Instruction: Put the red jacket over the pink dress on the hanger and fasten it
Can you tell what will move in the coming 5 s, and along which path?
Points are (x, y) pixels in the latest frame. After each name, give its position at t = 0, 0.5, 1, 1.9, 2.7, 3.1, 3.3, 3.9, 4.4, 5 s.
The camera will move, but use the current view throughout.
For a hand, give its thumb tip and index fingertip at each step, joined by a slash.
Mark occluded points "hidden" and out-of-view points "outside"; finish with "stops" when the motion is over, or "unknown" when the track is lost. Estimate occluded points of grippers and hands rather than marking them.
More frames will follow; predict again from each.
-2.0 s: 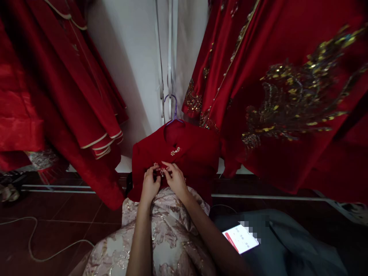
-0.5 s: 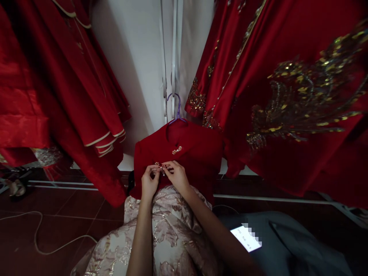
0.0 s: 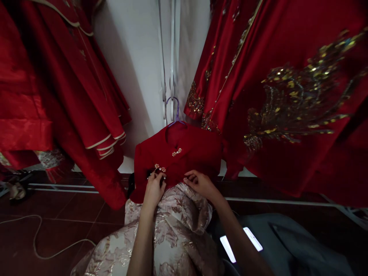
left hand: (163, 182)/(167, 177) (163, 177)/(164, 175) (164, 179)/(162, 176) (164, 180)/(164, 176) (162, 179)/(162, 176) (165, 180)/(164, 177) (165, 179)/(164, 177) (166, 179)/(164, 176) (166, 179)/(164, 178) (169, 175)/(171, 175)
right hand: (186, 179)/(185, 176) (182, 172)/(185, 171) (167, 176)/(167, 174) (168, 177)/(167, 175) (174, 177)/(173, 176) (174, 177)/(173, 177) (174, 177)/(173, 177) (173, 177)/(170, 174) (172, 177)/(169, 175) (174, 181)/(174, 175)

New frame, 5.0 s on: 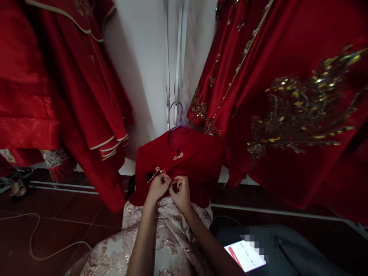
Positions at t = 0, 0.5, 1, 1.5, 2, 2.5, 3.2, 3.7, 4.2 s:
left hand: (170, 179)/(171, 179) (161, 171)/(160, 170) (163, 171)/(159, 171) (166, 173)/(163, 172) (163, 172)/(162, 171) (165, 172)/(162, 172) (172, 173)/(171, 172) (181, 158)/(181, 156) (179, 155)/(180, 155)
right hand: (174, 186)/(175, 179) (179, 186)/(180, 183) (185, 187)/(184, 186) (183, 186)/(182, 184) (182, 186)/(182, 185) (182, 185)/(181, 184) (181, 186)/(183, 186) (179, 186)/(183, 189) (170, 194)/(173, 198)

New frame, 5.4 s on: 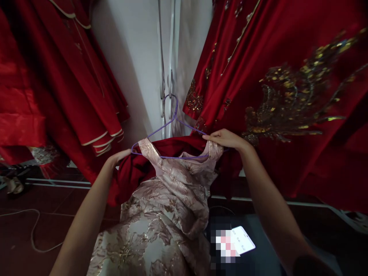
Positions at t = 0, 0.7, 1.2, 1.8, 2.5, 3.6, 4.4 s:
red jacket with flower clasps: (138, 167) (135, 176) stops
left hand: (139, 154)/(140, 155) (139, 141)/(142, 145) (169, 157)/(169, 158) (177, 165)/(176, 169) (169, 155)/(173, 156) (147, 140)/(149, 138) (135, 164)/(134, 167)
right hand: (205, 140)/(216, 146) (221, 134)/(219, 135) (201, 151)/(199, 152) (237, 139)/(234, 139) (209, 132)/(207, 132) (206, 134)/(206, 134) (205, 133)/(206, 134)

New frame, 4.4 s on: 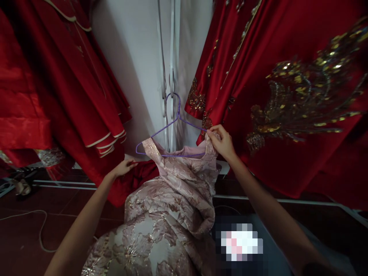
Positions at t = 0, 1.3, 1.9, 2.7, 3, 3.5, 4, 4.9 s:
red jacket with flower clasps: (141, 175) (141, 159) (150, 153) (173, 147) (177, 149) (177, 154) stops
pink brocade dress: (170, 216) (159, 241) stops
left hand: (139, 165)/(137, 167) (153, 130)/(154, 135) (152, 133)/(154, 140) (159, 138)/(158, 142) (156, 140)/(154, 141) (173, 163)/(173, 156) (171, 163)/(170, 160) (173, 167)/(179, 160)
right hand: (208, 132)/(209, 133) (174, 153)/(173, 153) (214, 132)/(210, 127) (205, 133)/(202, 142) (174, 151)/(177, 152) (178, 160)/(177, 156) (177, 160)/(176, 156) (175, 165)/(178, 152)

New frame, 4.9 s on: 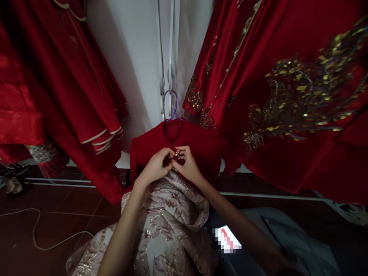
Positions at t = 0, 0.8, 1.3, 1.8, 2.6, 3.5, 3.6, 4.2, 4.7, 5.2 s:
red jacket with flower clasps: (175, 151) (175, 159) (175, 158) (175, 159) stops
left hand: (171, 164)/(178, 157) (186, 179)/(186, 178) (170, 160)/(181, 169) (161, 165)/(160, 165) (148, 170)/(151, 167) (157, 168)/(156, 164) (157, 167)/(156, 164) (160, 184)/(160, 178) (161, 186)/(162, 181) (164, 185)/(163, 179)
right hand: (174, 162)/(176, 150) (206, 158)/(199, 158) (187, 169)/(185, 168) (173, 172)/(173, 166) (161, 167)/(163, 164) (162, 163)/(161, 162) (161, 163)/(160, 162) (182, 180)/(179, 175) (180, 179)/(181, 176) (168, 181)/(167, 180)

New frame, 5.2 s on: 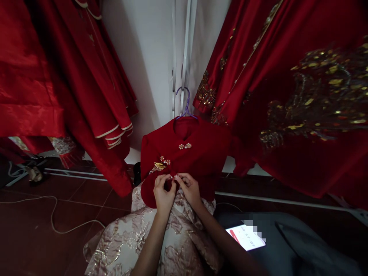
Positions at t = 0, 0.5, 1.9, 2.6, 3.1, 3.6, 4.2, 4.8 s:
left hand: (173, 182)/(172, 176) (178, 184)/(177, 180) (176, 183)/(176, 180) (176, 183)/(174, 179) (177, 182)/(175, 179) (177, 182)/(175, 180) (176, 178)/(174, 173) (169, 163)/(169, 162)
right hand: (177, 178)/(176, 177) (180, 179)/(179, 178) (180, 179)/(182, 175) (184, 181)/(186, 179) (182, 181)/(181, 179) (182, 181)/(181, 179) (186, 182)/(184, 181) (190, 185)/(188, 183)

